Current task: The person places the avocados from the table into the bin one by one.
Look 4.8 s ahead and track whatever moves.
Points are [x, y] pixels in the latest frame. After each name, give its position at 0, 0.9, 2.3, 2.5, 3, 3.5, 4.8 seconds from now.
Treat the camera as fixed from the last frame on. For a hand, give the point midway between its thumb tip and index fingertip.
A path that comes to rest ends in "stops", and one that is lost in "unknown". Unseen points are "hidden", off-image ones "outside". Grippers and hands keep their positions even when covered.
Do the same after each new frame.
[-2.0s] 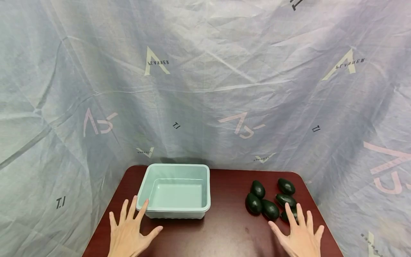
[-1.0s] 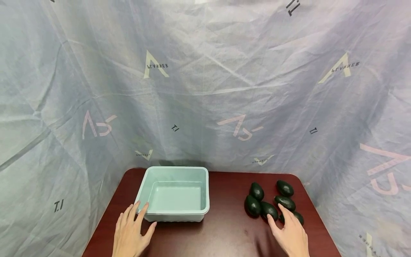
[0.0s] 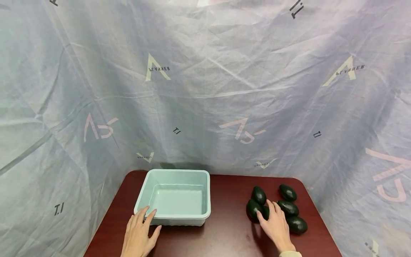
dark green avocado: [267, 213] [269, 214] [270, 215] [270, 215] [273, 210] [274, 205] [259, 195]
right hand: [263, 207] [266, 210] [271, 215] [271, 214] [273, 209] [274, 204] [259, 191]

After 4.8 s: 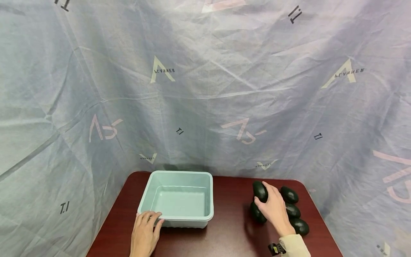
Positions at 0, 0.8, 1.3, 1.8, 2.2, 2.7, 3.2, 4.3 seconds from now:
dark green avocado: [261, 192] [249, 186] [244, 186] [237, 186] [230, 187] [221, 190] [210, 193] [198, 199]
right hand: [261, 190] [248, 184] [242, 184] [236, 185] [228, 185] [220, 188] [210, 192] [197, 199]

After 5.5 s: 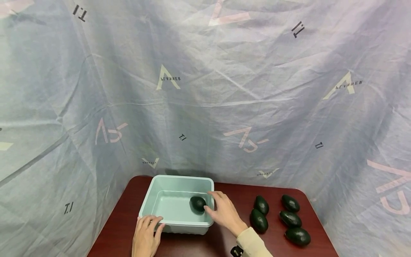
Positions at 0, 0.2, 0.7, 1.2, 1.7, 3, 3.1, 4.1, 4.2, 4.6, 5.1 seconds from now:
right hand: [207, 200] [210, 198] [217, 200] [225, 205] [232, 209] [246, 211] [247, 211] [256, 216] stops

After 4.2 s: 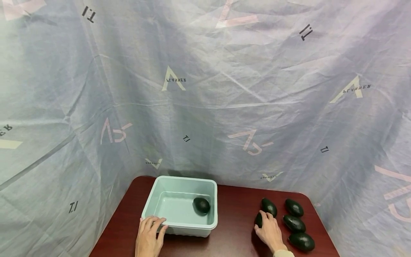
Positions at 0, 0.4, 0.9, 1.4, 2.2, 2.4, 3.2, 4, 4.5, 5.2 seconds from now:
dark green avocado: [260, 221] [260, 221] [261, 220] [259, 218] [258, 214] [257, 214] [249, 208] [241, 203] [233, 201] [221, 201]
right hand: [259, 220] [258, 221] [259, 220] [258, 217] [257, 213] [256, 213] [248, 206] [238, 202] [231, 199] [218, 200]

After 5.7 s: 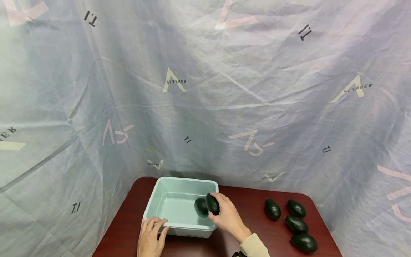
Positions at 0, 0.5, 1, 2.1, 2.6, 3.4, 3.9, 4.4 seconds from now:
dark green avocado: [213, 204] [204, 205] [194, 219] stops
right hand: [210, 203] [202, 204] [201, 204] [215, 201] [225, 199] [237, 201] [243, 203] [248, 203]

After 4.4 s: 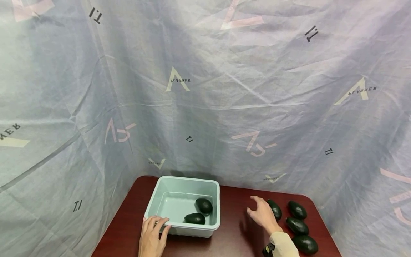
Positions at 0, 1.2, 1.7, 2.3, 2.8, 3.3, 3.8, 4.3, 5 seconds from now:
dark green avocado: [275, 209] hidden hidden [269, 205] [270, 206] [271, 206] [271, 207] [270, 202] [262, 195]
right hand: [249, 203] [262, 202] [263, 203] [266, 204] [270, 206] [273, 207] [273, 209] [272, 204] [264, 195]

